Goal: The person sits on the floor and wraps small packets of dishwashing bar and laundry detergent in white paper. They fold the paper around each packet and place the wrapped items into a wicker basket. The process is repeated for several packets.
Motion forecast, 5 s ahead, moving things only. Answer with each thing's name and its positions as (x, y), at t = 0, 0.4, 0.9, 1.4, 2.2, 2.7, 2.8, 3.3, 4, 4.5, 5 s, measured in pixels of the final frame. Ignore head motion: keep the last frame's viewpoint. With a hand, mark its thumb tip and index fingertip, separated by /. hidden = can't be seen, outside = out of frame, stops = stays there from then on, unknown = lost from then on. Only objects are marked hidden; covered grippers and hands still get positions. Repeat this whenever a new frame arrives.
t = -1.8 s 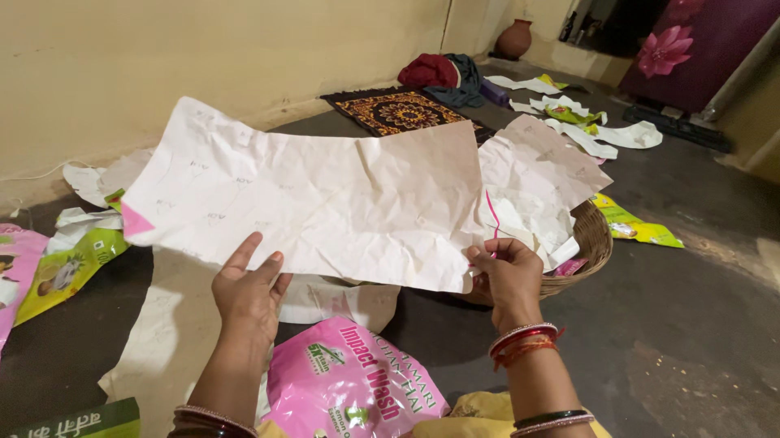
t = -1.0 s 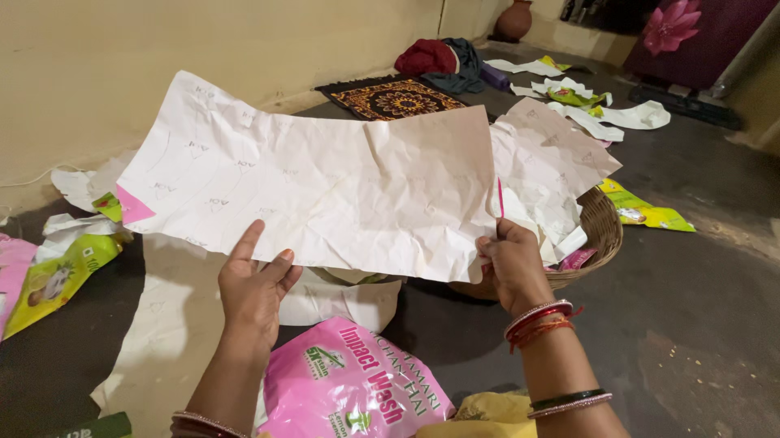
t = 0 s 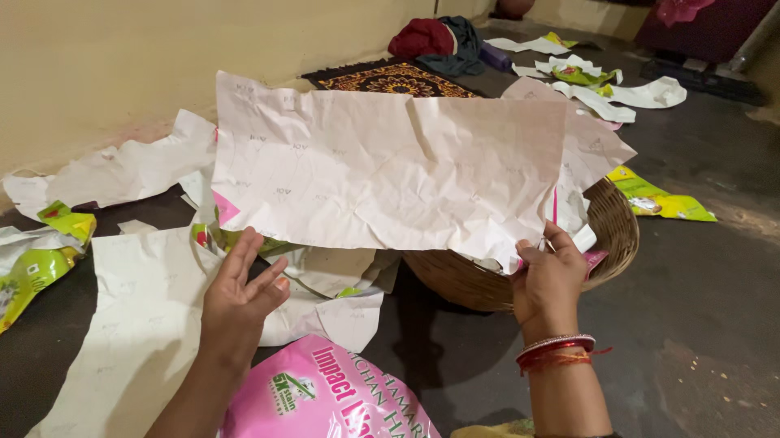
white wrapper sheet with pink corner: (388, 173) (405, 168) (426, 160) (447, 158) (476, 160) (470, 158) (464, 161) (447, 158) (443, 156) (441, 166) (440, 179)
left hand: (281, 288)/(251, 234) (292, 297)/(266, 243) (285, 297)/(258, 244) (282, 295)/(254, 243) (269, 294)/(239, 244) (257, 292)/(226, 242) (256, 292)/(224, 240) (249, 290)/(215, 238) (239, 293)/(203, 242) (240, 298)/(205, 244) (246, 305)/(215, 251)
right hand: (523, 245)/(539, 220) (541, 252)/(559, 225) (550, 254)/(570, 230) (558, 256)/(574, 234) (556, 255)/(584, 240) (541, 244)/(586, 237) (531, 245)/(580, 232) (504, 242)/(585, 203) (489, 252)/(486, 228) (433, 253)/(457, 226) (426, 270)/(439, 257)

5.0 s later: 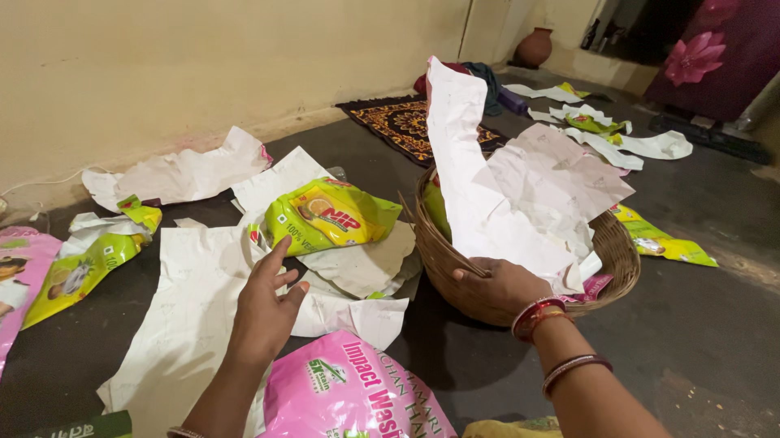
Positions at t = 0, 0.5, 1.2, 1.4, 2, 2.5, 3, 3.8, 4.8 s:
left hand: (305, 287)/(284, 239) (316, 305)/(300, 251) (314, 320)/(307, 265) (315, 325)/(308, 270) (312, 328)/(304, 276) (307, 324)/(295, 278) (303, 320)/(288, 279) (319, 312)/(306, 272) (321, 318)/(308, 282)
right hand: (457, 274)/(466, 267) (456, 271)/(486, 288) (458, 270)/(491, 291) (456, 270)/(488, 290) (454, 269)/(487, 287) (454, 263)/(489, 268) (458, 260)/(497, 237) (455, 257)/(459, 230) (389, 316)/(386, 292)

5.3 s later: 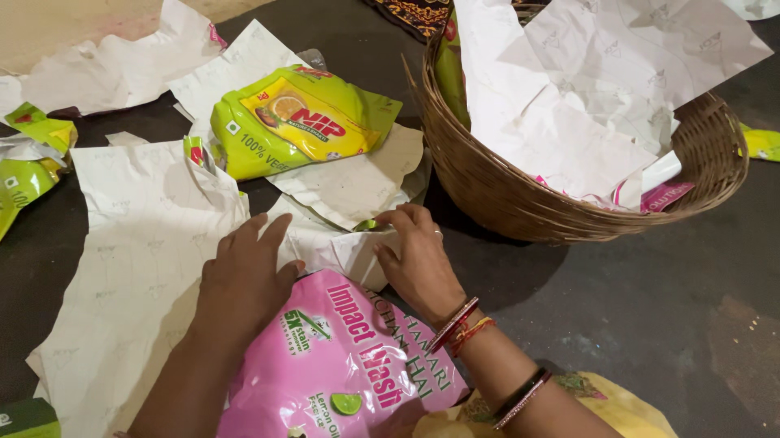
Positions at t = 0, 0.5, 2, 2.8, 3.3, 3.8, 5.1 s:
green wrapper sheet with white back: (335, 251) (330, 246) (314, 236) (338, 219) (332, 219) (333, 216) (308, 209)
left hand: (299, 270)/(284, 215) (303, 267)/(291, 212) (321, 266)/(310, 210) (308, 256)/(313, 207) (297, 228)/(302, 213) (284, 203)/(285, 201) (195, 156)/(203, 152)
right hand: (377, 250)/(380, 219) (382, 250)/(384, 223) (371, 237)/(361, 220) (334, 259)/(320, 239) (345, 266)/(336, 236) (366, 240)/(362, 214) (432, 183)/(421, 153)

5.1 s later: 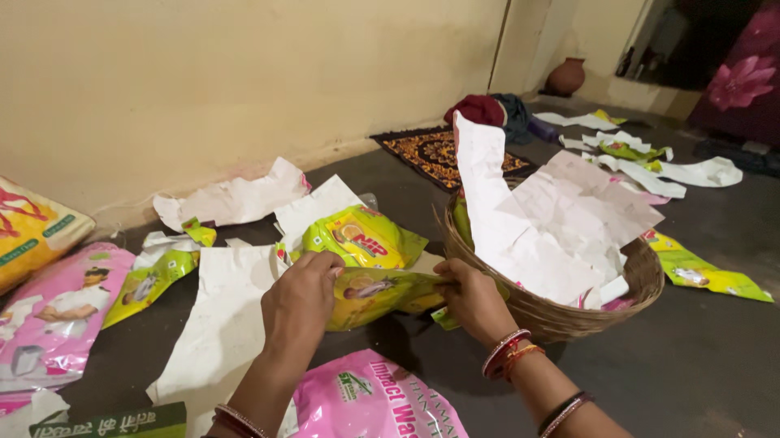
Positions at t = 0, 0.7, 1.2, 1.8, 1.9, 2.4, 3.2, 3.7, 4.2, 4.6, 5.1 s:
green wrapper sheet with white back: (384, 296) (392, 267) (400, 246) (420, 229) (423, 221) (446, 206) (526, 204) (575, 158) (622, 156) (638, 167) (622, 188)
left hand: (337, 268)/(338, 266) (331, 223)/(333, 220) (326, 185)/(325, 181) (317, 156)/(341, 141) (327, 161)/(348, 139) (359, 147)/(371, 137) (421, 135)/(436, 112) (476, 136)/(502, 107) (515, 156)/(548, 128) (538, 183)/(571, 158) (518, 220)/(544, 194)
right hand: (448, 290)/(441, 272) (471, 262)/(460, 248) (496, 235)/(481, 220) (530, 197)/(516, 188) (535, 190)/(524, 177) (566, 178)/(553, 164) (648, 169)/(637, 159) (681, 176)/(672, 164) (714, 182)/(711, 176) (720, 203)/(727, 194) (702, 227)/(703, 213)

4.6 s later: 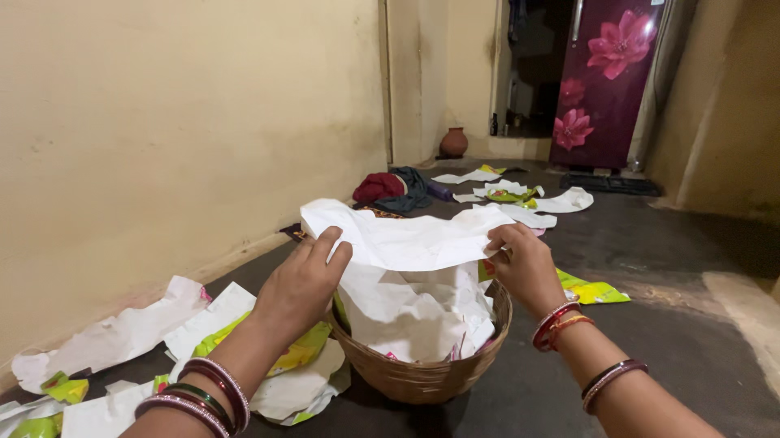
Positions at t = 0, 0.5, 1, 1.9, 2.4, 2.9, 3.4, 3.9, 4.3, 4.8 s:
green wrapper sheet with white back: (412, 241) (417, 256) (412, 271) (414, 291) (412, 304) (412, 308) (409, 314) stops
left hand: (323, 276)/(341, 249) (332, 308)/(348, 279) (327, 322)/(343, 293) (333, 358)/(346, 327) (334, 371)/(350, 341) (338, 368)/(348, 355) (349, 369)/(353, 360) (352, 370)/(354, 362) (353, 379)/(355, 368) (355, 384)/(356, 370)
right hand: (494, 254)/(495, 246) (493, 275)/(490, 263) (480, 291)/(476, 276) (478, 317)/(471, 306) (475, 332)/(471, 327) (476, 337)/(468, 334) (475, 341)/(470, 343) (473, 342)/(469, 347) (476, 346)/(472, 349) (469, 350)/(471, 352)

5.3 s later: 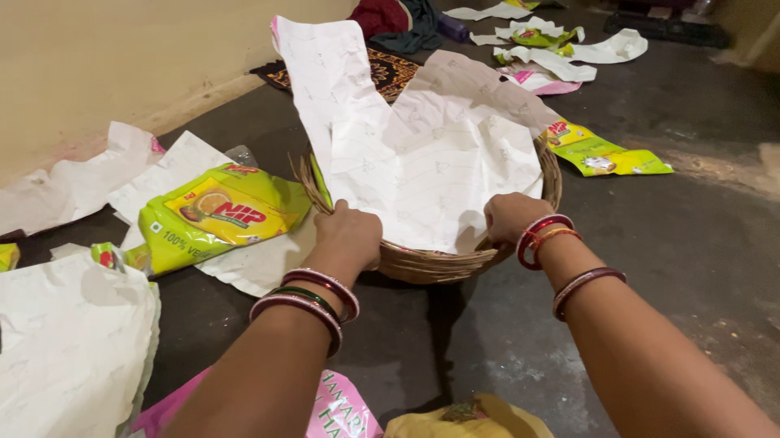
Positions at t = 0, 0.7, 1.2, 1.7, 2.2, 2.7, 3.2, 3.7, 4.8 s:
left hand: (364, 259)/(365, 243) (368, 261)/(364, 243) (374, 263)/(367, 244) (363, 251)/(362, 248) (362, 255)/(365, 250) (363, 253)/(365, 245) (390, 285)/(371, 244) (400, 283)/(386, 196) (229, 314)/(191, 244)
right hand: (496, 238)/(495, 232) (479, 234)/(486, 227) (488, 206)/(488, 193) (478, 239)/(479, 206) (480, 257)/(483, 216) (492, 243)/(486, 233) (488, 220)/(486, 224) (477, 186)/(482, 190) (337, 217)/(345, 209)

